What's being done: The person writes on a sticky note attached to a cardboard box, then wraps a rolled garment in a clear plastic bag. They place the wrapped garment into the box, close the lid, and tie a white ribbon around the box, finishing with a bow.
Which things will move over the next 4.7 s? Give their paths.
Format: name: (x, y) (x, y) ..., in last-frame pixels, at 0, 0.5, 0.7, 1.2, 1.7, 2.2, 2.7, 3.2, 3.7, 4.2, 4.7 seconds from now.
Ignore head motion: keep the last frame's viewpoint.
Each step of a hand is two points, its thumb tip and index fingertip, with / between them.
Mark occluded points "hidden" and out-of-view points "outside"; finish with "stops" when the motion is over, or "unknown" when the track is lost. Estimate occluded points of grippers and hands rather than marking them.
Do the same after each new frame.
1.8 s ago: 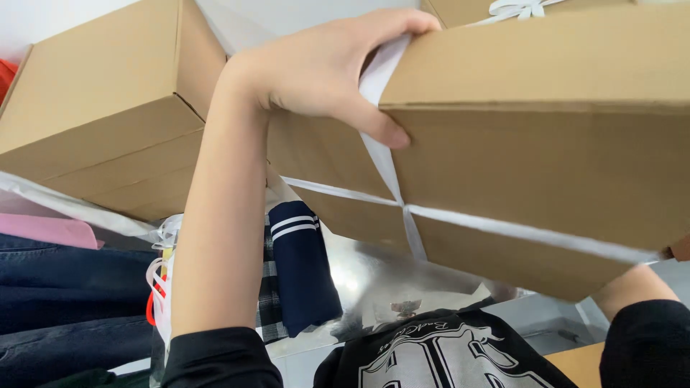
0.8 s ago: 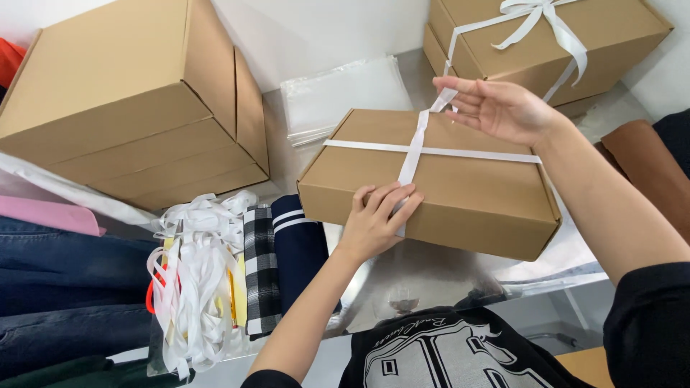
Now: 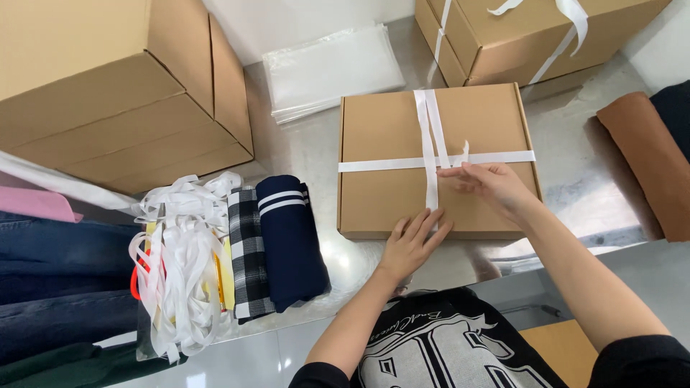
flat brown cardboard box: (437, 162) (440, 159) (440, 159) (446, 161) (441, 164) (431, 167) (426, 171) (432, 182) stops
white ribbon: (433, 162) (435, 159) (434, 160) (439, 161) (436, 162) (423, 166) (423, 166) (421, 165) (418, 161) (418, 165) (418, 168)
left hand: (439, 235)/(449, 224) (424, 206)/(427, 194) (370, 177)/(365, 155) (346, 160)/(355, 175) (337, 161)/(357, 175) (353, 162)/(321, 147) (408, 169)/(389, 145) (408, 160)/(394, 140) (413, 164)/(399, 144) (420, 168)/(402, 149) (421, 175)/(404, 150)
right hand: (462, 166)/(446, 172) (463, 226)/(446, 238) (503, 175)/(485, 180) (539, 153)/(529, 177) (534, 156)/(519, 177) (517, 138)/(511, 128) (416, 128)/(420, 93) (425, 97)/(417, 92) (428, 89)/(418, 93) (433, 91)/(419, 99) (439, 96)/(425, 104)

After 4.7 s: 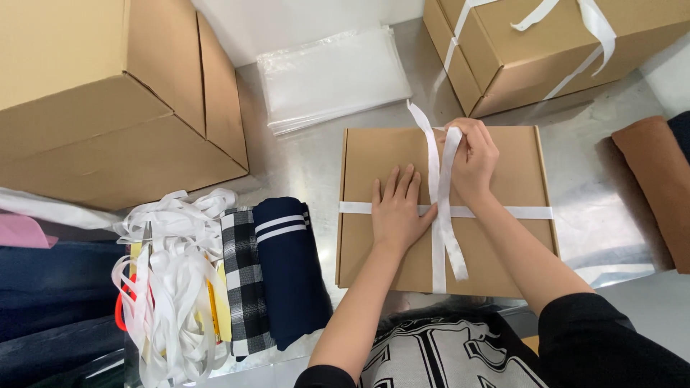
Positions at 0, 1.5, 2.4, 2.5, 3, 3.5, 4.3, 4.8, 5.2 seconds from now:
white ribbon: (441, 209) (445, 218) (454, 214) (458, 213) (445, 199) (438, 199) (443, 205) (449, 215) (450, 218)
left hand: (435, 204)/(417, 175) (437, 202)/(418, 176) (462, 230)/(449, 226) (472, 239)/(457, 235) (455, 170)/(444, 171) (432, 196)/(430, 184) (447, 224)/(444, 221) (460, 220)/(460, 215) (439, 238)/(452, 224)
right hand: (463, 125)/(446, 133) (458, 237)/(456, 229) (465, 203)/(464, 207) (471, 189)/(468, 193) (458, 191)/(453, 188) (455, 166)/(456, 164) (457, 192)/(456, 190) (467, 234)/(465, 230) (471, 255)/(463, 258)

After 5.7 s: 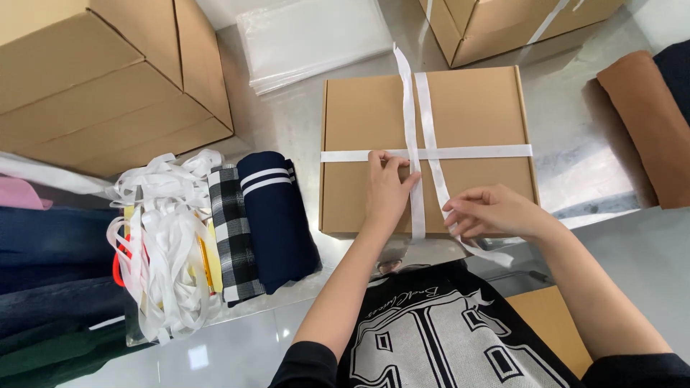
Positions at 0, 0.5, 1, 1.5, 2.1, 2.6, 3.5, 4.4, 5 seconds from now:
white ribbon: (423, 155) (426, 159) (421, 173) (426, 175) (428, 170) (424, 159) (426, 153) stops
left hand: (417, 176)/(405, 169) (435, 190)/(426, 184) (412, 166)/(398, 163) (426, 192)/(417, 184) (421, 176)/(407, 163) (414, 139)/(408, 131) (451, 168)/(427, 187) (419, 165)/(413, 175) (395, 158)/(392, 164)
right hand: (451, 203)/(445, 211) (434, 158)/(430, 135) (432, 191)/(414, 194) (442, 204)/(421, 205) (444, 195)/(424, 192) (431, 175)/(421, 166) (432, 78)/(417, 83) (455, 73)/(444, 79) (532, 102)/(522, 113)

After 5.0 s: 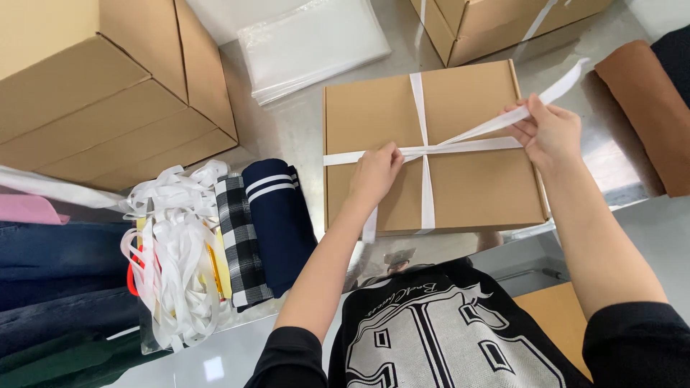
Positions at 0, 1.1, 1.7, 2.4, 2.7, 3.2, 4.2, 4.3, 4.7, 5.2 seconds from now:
white ribbon: (426, 150) (427, 157) (427, 157) (419, 173) (425, 173) (428, 173) (422, 179) stops
left hand: (396, 157)/(393, 163) (393, 169)/(425, 162) (400, 162)/(401, 154) (401, 176)/(390, 180) (409, 157)/(406, 171) (428, 141)/(422, 163) (424, 182)/(433, 171) (423, 181)/(432, 170) (431, 178)/(433, 171) (428, 175)/(424, 168)
right hand: (529, 95)/(520, 106) (470, 158)/(477, 142) (469, 173)/(467, 182) (426, 172)/(432, 188) (453, 163)/(453, 181) (450, 147)/(448, 167) (430, 178)/(417, 175) (428, 180)/(416, 173) (430, 187)/(416, 173) (436, 182)/(441, 171)

